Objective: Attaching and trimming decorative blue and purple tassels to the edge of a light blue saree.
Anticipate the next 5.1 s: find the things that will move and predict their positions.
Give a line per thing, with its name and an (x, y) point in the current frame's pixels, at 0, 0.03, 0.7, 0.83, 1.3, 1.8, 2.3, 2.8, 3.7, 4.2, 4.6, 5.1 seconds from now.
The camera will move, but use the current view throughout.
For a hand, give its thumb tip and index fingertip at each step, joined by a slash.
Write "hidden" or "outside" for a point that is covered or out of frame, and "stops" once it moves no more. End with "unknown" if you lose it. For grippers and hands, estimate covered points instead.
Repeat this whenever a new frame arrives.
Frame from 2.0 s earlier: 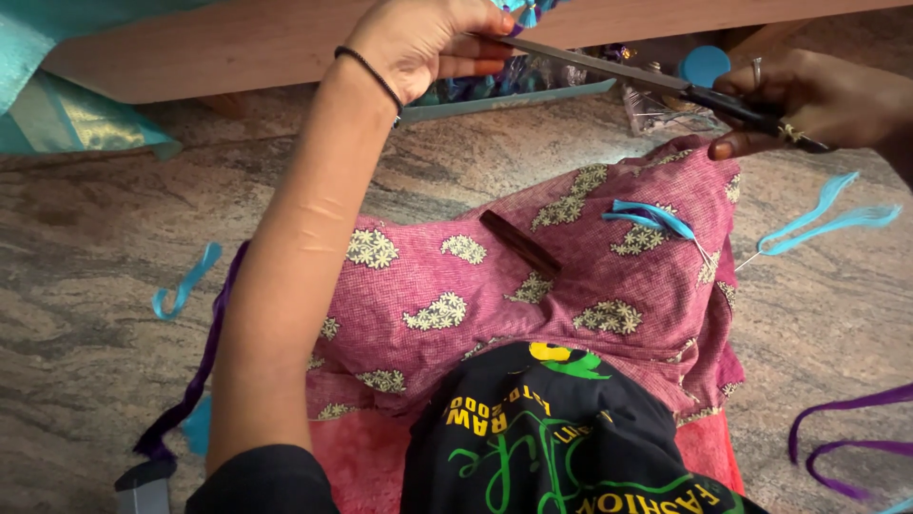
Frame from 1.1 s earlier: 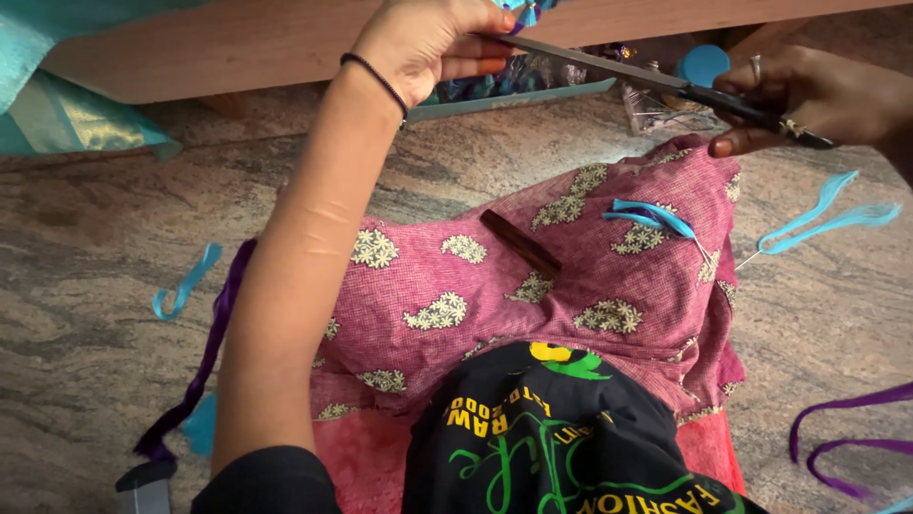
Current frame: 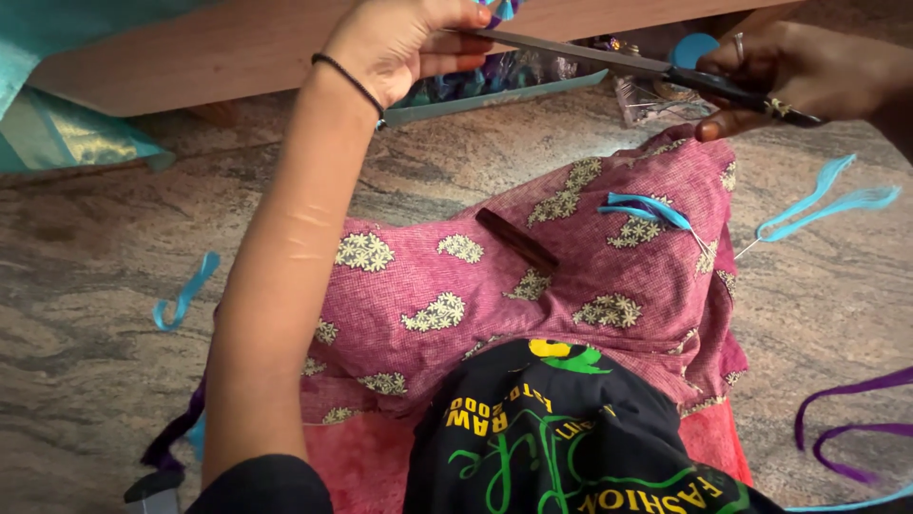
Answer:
black-handled metal scissors: (656, 70) (656, 70) (662, 73) (658, 69) (669, 82) (674, 80) (573, 265) (563, 313) (554, 299) (554, 299) (554, 299) (548, 316)
light blue saree with tassels: (502, 6) (502, 5) (503, 4) (503, 5) (500, 6) (510, 7) outside outside outside outside outside outside
left hand: (481, 14)/(481, 7) (481, 14)/(480, 7) (478, 16)/(480, 11) (482, 14)/(481, 12) (480, 11)/(481, 9) (492, 22)/(493, 15) (476, 28)/(470, 22) (480, 1)/(493, 21) (474, 79)/(474, 56) (502, 25)/(532, 19) (519, 31)/(538, 21) outside
right hand: (700, 140)/(720, 110) (697, 138)/(720, 108) (715, 145)/(735, 116) (705, 139)/(727, 112) (727, 154)/(744, 124) (718, 154)/(744, 124) (611, 309)/(619, 287) (598, 351)/(591, 324) (489, 39)/(471, 51) (525, 57)/(500, 55) (544, 81)/(527, 90) (583, 339)/(582, 324)

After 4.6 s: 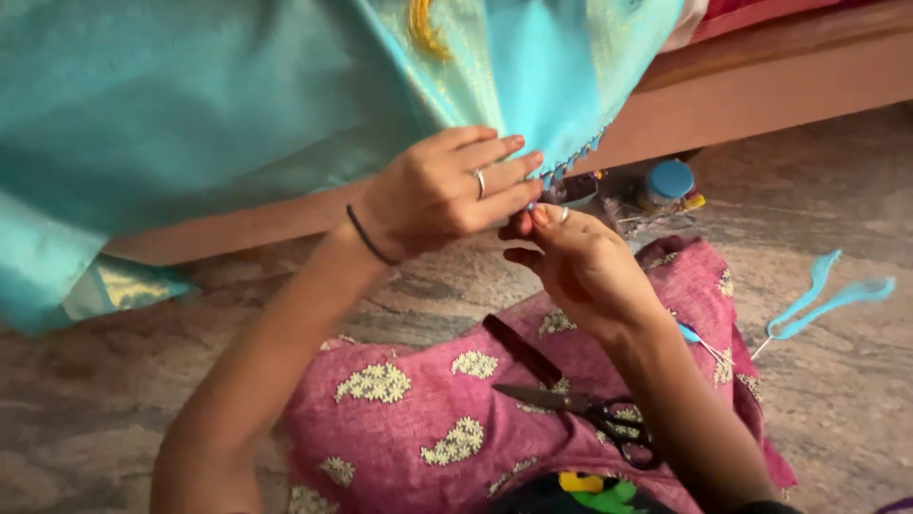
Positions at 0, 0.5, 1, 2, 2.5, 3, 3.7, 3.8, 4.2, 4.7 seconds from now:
black-handled metal scissors: (579, 405) (573, 412) (591, 407) (622, 204) (623, 201) (638, 189) (633, 188) (635, 186) (630, 172) (663, 154)
light blue saree with tassels: (528, 74) (527, 81) (514, 104) (547, 116) (550, 122) (527, 131) (546, 126) (547, 127) (549, 126) (524, 132)
left hand: (517, 191)/(532, 182) (539, 165)/(551, 137) (512, 153)/(520, 143) (490, 132)/(500, 122) (490, 134)/(498, 130) (486, 136)/(493, 131) (488, 139)/(491, 140) (486, 138)/(491, 136) (488, 146)/(496, 144) (488, 146)/(494, 147)
right hand: (543, 218)/(529, 227) (613, 436)/(610, 419) (639, 448)/(628, 400) (641, 290)/(661, 256) (643, 283)/(657, 246) (652, 280)/(664, 236) (659, 271)/(683, 235) (663, 272)/(688, 237) (671, 256)/(689, 214) (699, 241)/(714, 196)

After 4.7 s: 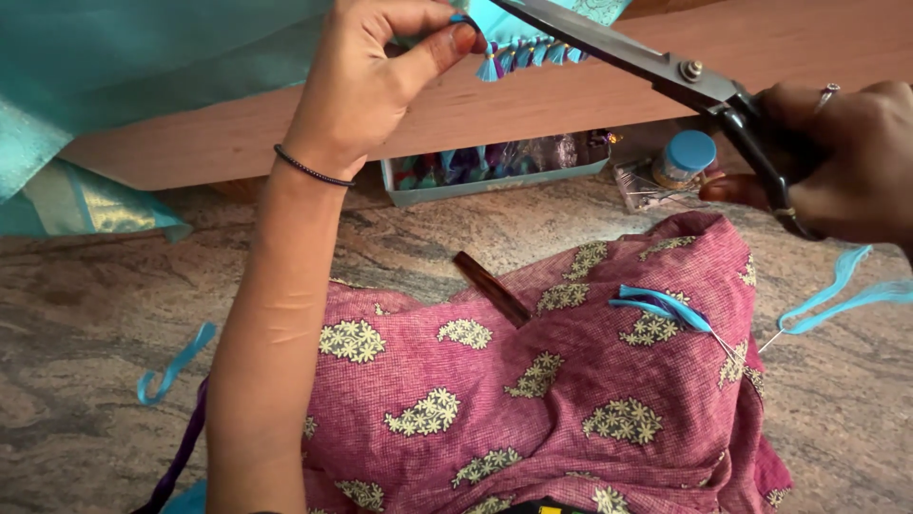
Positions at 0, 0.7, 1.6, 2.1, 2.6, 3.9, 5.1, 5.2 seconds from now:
black-handled metal scissors: (686, 76) (674, 75) (678, 71) (613, 104) (619, 99) (642, 102) (541, 448) (501, 450)
light blue saree with tassels: (514, 23) (542, 13) (513, 21) (543, 14) (544, 16) (532, 24) (490, 51) (486, 54)
left hand: (468, 38)/(475, 41) (465, 40)/(470, 46) (461, 45)/(468, 43) (444, 29)/(454, 23) (454, 30)/(456, 12) (454, 39)/(456, 35) (462, 86)/(460, 77) (456, 89)/(455, 78)
right hand: (716, 194)/(743, 142) (722, 185)/(741, 136) (714, 198)/(748, 147) (634, 221)/(673, 175) (637, 204)/(669, 168) (662, 202)/(692, 164) (620, 473)/(598, 442) (567, 375)/(564, 347)

